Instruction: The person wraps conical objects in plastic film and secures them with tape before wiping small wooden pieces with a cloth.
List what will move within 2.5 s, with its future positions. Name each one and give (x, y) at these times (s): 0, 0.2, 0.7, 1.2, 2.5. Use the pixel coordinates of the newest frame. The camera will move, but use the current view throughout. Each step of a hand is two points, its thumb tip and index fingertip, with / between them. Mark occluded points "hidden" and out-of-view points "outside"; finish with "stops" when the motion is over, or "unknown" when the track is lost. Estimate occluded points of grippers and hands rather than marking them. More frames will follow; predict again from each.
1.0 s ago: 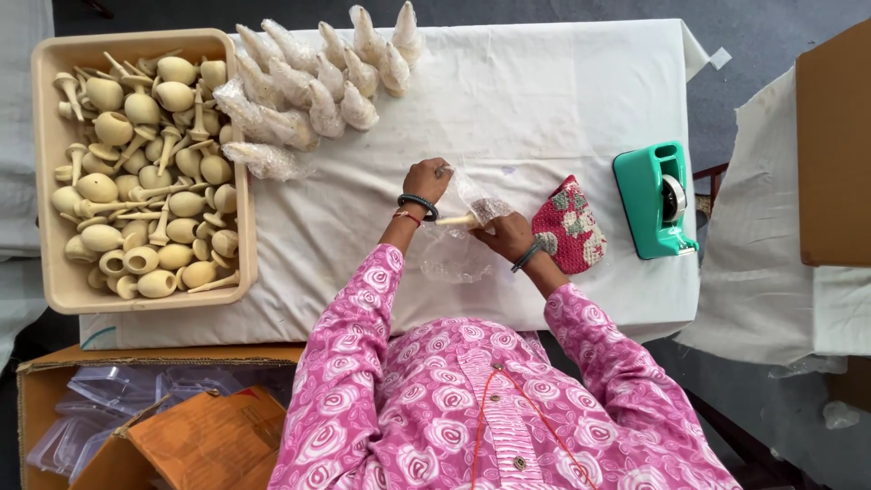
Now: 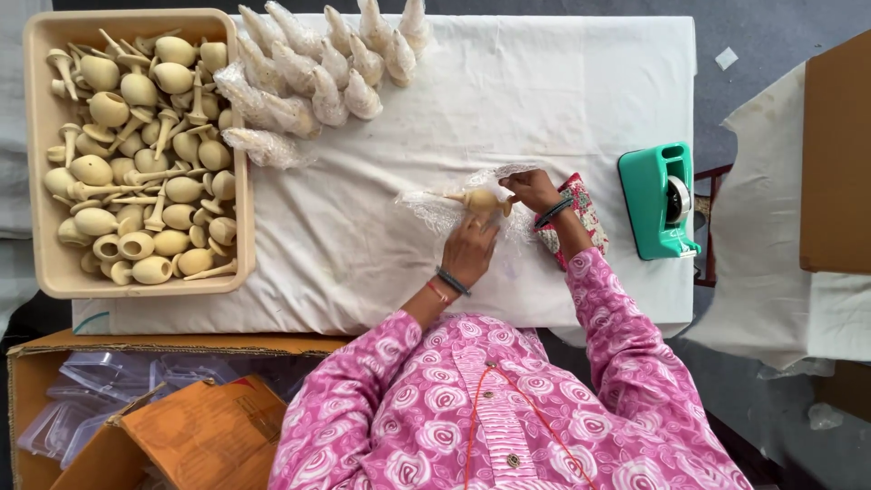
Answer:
clear bubble wrap sheet: (470, 207) (476, 210) (470, 215) (466, 222) (475, 228)
left hand: (496, 241)/(497, 227) (488, 209)/(499, 196) (469, 212)/(478, 212) (465, 226)/(469, 228) (461, 241)/(461, 245)
right hand: (503, 182)/(499, 178) (524, 191)/(519, 185) (516, 220)/(522, 202) (555, 176)/(557, 173) (574, 190)/(576, 189)

